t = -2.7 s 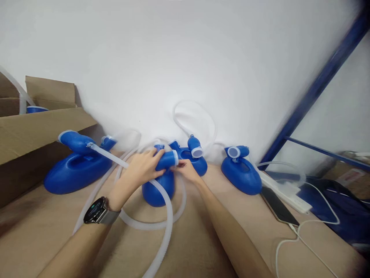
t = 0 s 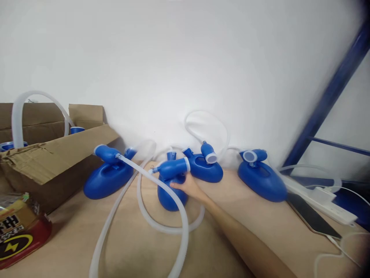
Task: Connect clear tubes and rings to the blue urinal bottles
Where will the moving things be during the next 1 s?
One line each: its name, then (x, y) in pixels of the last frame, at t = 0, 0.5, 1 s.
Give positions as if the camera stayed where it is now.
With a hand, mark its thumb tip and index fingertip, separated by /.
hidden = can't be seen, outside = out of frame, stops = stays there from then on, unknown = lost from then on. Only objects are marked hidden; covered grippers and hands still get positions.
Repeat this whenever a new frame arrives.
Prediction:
blue urinal bottle: (172, 193) (172, 191) (180, 191)
blue funnel cup with handle: (172, 168) (174, 168) (184, 169)
right hand: (170, 185)/(175, 166) (173, 183)/(176, 169) (181, 187)/(185, 169)

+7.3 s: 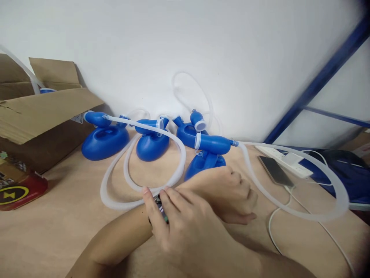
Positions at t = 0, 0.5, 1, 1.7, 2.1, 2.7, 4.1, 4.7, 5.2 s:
blue urinal bottle: (203, 166) (203, 166) (203, 166) (203, 166) (203, 166) (230, 178) (216, 188) stops
blue funnel cup with handle: (214, 144) (214, 144) (214, 144) (205, 144) (203, 146) (224, 148) (217, 147) stops
white plastic ring: (198, 141) (198, 141) (198, 141) hidden hidden (211, 145) (195, 160) stops
clear flexible tube: (301, 215) (301, 215) (301, 215) (301, 215) (301, 215) (338, 235) (327, 228) (327, 228) (282, 217)
left hand: (260, 215)/(237, 197) (232, 185)/(221, 180) (220, 162)/(218, 162) (196, 132)/(196, 143) (193, 133)/(196, 140) (202, 153)/(196, 151) (214, 151)/(209, 138) (209, 149)/(204, 136) (215, 146)/(209, 134)
right hand: (157, 210)/(145, 187) (158, 204)/(152, 177) (174, 172)/(169, 151) (200, 148)/(207, 137) (200, 149)/(207, 139) (215, 154)/(218, 139) (216, 164)/(217, 125) (227, 160)/(225, 132) (231, 155)/(226, 144)

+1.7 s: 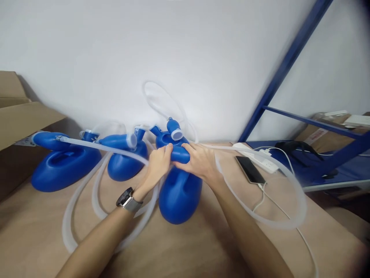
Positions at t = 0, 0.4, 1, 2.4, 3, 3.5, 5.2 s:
blue urinal bottle: (180, 195) (180, 195) (203, 200) (189, 207) stops
blue funnel cup with handle: (181, 155) (179, 156) (200, 157) (192, 158) (189, 158) (189, 157) (190, 155)
white plastic ring: hidden hidden (184, 157) (168, 178) stops
clear flexible tube: (272, 224) (272, 224) (295, 238) (284, 238) (284, 238) (249, 229) (246, 240)
left hand: (169, 145)/(172, 156) (168, 145)/(172, 152) (179, 164)/(174, 162) (186, 165)/(182, 150) (181, 163)/(178, 148) (185, 161)/(181, 146) (185, 154)/(185, 135)
right hand: (175, 161)/(182, 148) (175, 162)/(183, 150) (190, 165)/(193, 149) (191, 177)/(189, 136) (201, 172)/(197, 142) (205, 165)/(201, 153) (205, 170)/(204, 164)

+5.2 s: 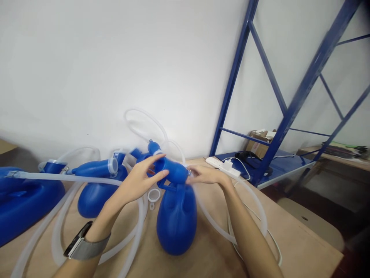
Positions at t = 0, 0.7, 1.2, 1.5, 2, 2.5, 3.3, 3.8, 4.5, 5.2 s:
blue funnel cup with handle: (172, 171) (166, 166) (161, 160) (159, 159) (159, 158) (161, 159) (162, 159) (154, 156) (151, 162) (151, 166)
clear flexible tube: (223, 232) (220, 238) (217, 250) (216, 247) (216, 237) (216, 235) (210, 220) (213, 237) (211, 247) (204, 255)
left hand: (169, 169)/(166, 154) (154, 165)/(157, 144) (148, 147)/(146, 144) (148, 146)/(143, 143) (154, 150)/(145, 141) (155, 153)/(147, 143) (158, 152)/(150, 145) (147, 146)/(138, 140) (148, 155)/(140, 140) (146, 148)/(141, 147)
right hand: (185, 183)/(185, 178) (187, 158)/(188, 168) (190, 155)/(188, 160) (186, 157)/(183, 160) (185, 155)/(183, 156) (185, 158)/(179, 158) (183, 155)/(179, 156) (182, 156)/(181, 157) (177, 166)/(180, 174) (179, 174)/(176, 178)

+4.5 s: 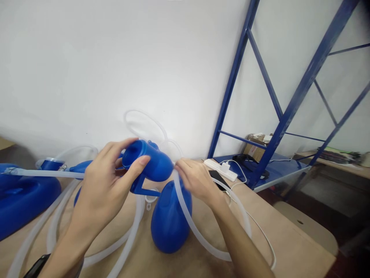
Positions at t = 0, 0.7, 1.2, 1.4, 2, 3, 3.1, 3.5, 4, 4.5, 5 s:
blue funnel cup with handle: (150, 161) (150, 166) (148, 164) (149, 162) (148, 165) (151, 133) (179, 120) (166, 131) (182, 150) (187, 157) (201, 164)
clear flexible tube: (205, 245) (200, 251) (198, 262) (197, 264) (193, 272) (191, 263) (177, 269) (180, 260) outside outside (210, 261)
left hand: (147, 153)/(139, 139) (145, 147)/(140, 146) (140, 146)/(136, 140) (142, 147)/(138, 139) (143, 147)/(140, 143) (111, 136)/(104, 140) (127, 142)/(125, 159) (170, 165)/(169, 172) (177, 174)/(175, 179) (170, 179)/(169, 175) (189, 191)/(191, 212)
right hand: (175, 166)/(178, 174) (176, 174)/(174, 178) (172, 173)/(178, 180) (171, 170)/(177, 179) (168, 178)/(171, 184) (174, 159)/(172, 164) (178, 156)/(178, 158) (166, 170)/(163, 184) (209, 151)/(197, 136) (205, 156)/(205, 135) (215, 146)/(190, 142)

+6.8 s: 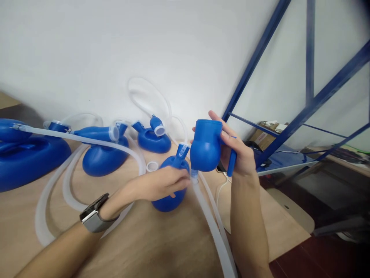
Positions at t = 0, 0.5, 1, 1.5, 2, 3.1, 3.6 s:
blue funnel cup with handle: (206, 145) (177, 114) (165, 133) (152, 149) (143, 155) (145, 145) (133, 128)
clear flexible tube: (215, 232) (183, 221) (200, 230) (197, 231) (212, 214) (209, 197) (221, 195)
left hand: (191, 181)/(183, 191) (181, 145)/(178, 155) (164, 158)/(153, 104) (152, 161)/(149, 133) (129, 168)/(138, 150) (133, 154)/(136, 138) (127, 142)/(129, 117)
right hand: (219, 129)/(207, 112) (172, 157)/(172, 131) (183, 147)/(179, 152) (169, 161)/(164, 156) (161, 173)/(170, 168) (166, 155)/(180, 162) (177, 149)/(187, 156)

